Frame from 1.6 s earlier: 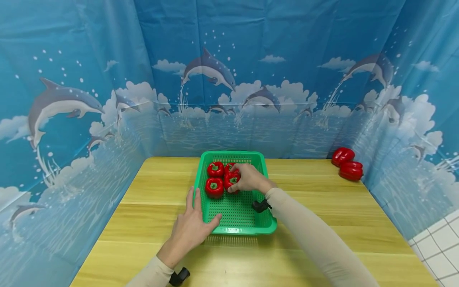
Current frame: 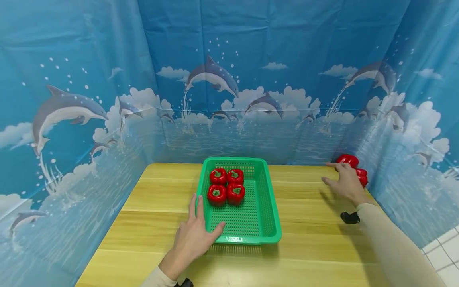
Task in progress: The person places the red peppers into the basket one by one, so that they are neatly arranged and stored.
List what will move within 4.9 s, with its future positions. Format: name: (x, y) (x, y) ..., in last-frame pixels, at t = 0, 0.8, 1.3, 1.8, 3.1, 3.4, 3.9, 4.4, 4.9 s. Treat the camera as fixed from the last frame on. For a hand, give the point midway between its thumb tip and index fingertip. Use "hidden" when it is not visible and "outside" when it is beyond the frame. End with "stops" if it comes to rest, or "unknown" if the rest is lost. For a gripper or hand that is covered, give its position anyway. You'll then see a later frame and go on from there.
red bell pepper: (360, 177) (352, 178) (345, 182) (335, 180) (305, 173) (298, 173) (287, 171) (278, 170) (264, 172)
right hand: (331, 171) (360, 176) (353, 180) (342, 177) (313, 169) (306, 169) (294, 168) (285, 167) (270, 170)

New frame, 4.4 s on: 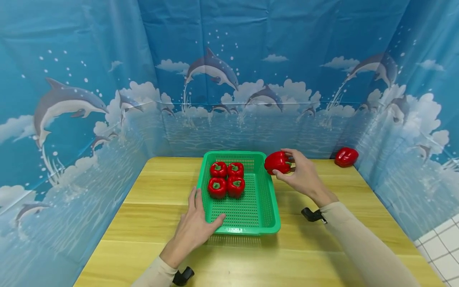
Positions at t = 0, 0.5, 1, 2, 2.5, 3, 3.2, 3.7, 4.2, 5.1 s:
red bell pepper: (278, 163) (264, 166) (244, 172) (224, 197) (218, 202) stops
right hand: (284, 160) (269, 164) (247, 172) (227, 198) (225, 203) (225, 201) (229, 197) (251, 178) (280, 164) (333, 155)

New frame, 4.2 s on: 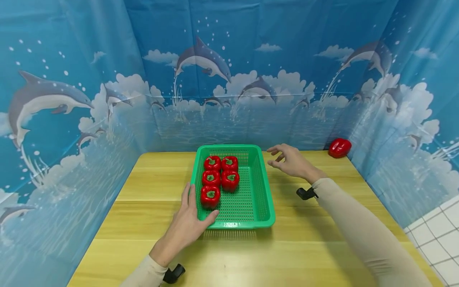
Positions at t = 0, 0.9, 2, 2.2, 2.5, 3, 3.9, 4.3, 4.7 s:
red bell pepper: (339, 147) (339, 147) (333, 150) (330, 151) (327, 155) (325, 159) (315, 163) (305, 164) (295, 166)
right hand: (275, 157) (327, 147) (338, 146) (337, 147) (335, 150) (331, 157) (319, 159) (310, 160) (298, 160)

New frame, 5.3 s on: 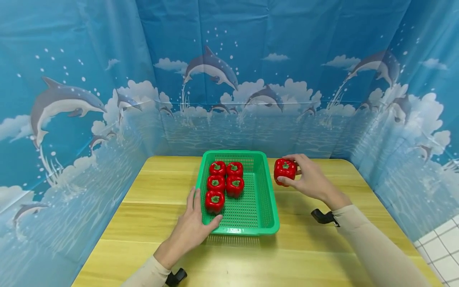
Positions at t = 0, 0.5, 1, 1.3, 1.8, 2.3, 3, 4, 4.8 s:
red bell pepper: (285, 171) (261, 175) (243, 183) (241, 185) (238, 189) (236, 193) (234, 197) (234, 201) (235, 203)
right hand: (288, 168) (263, 174) (246, 181) (243, 184) (239, 188) (238, 192) (238, 198) stops

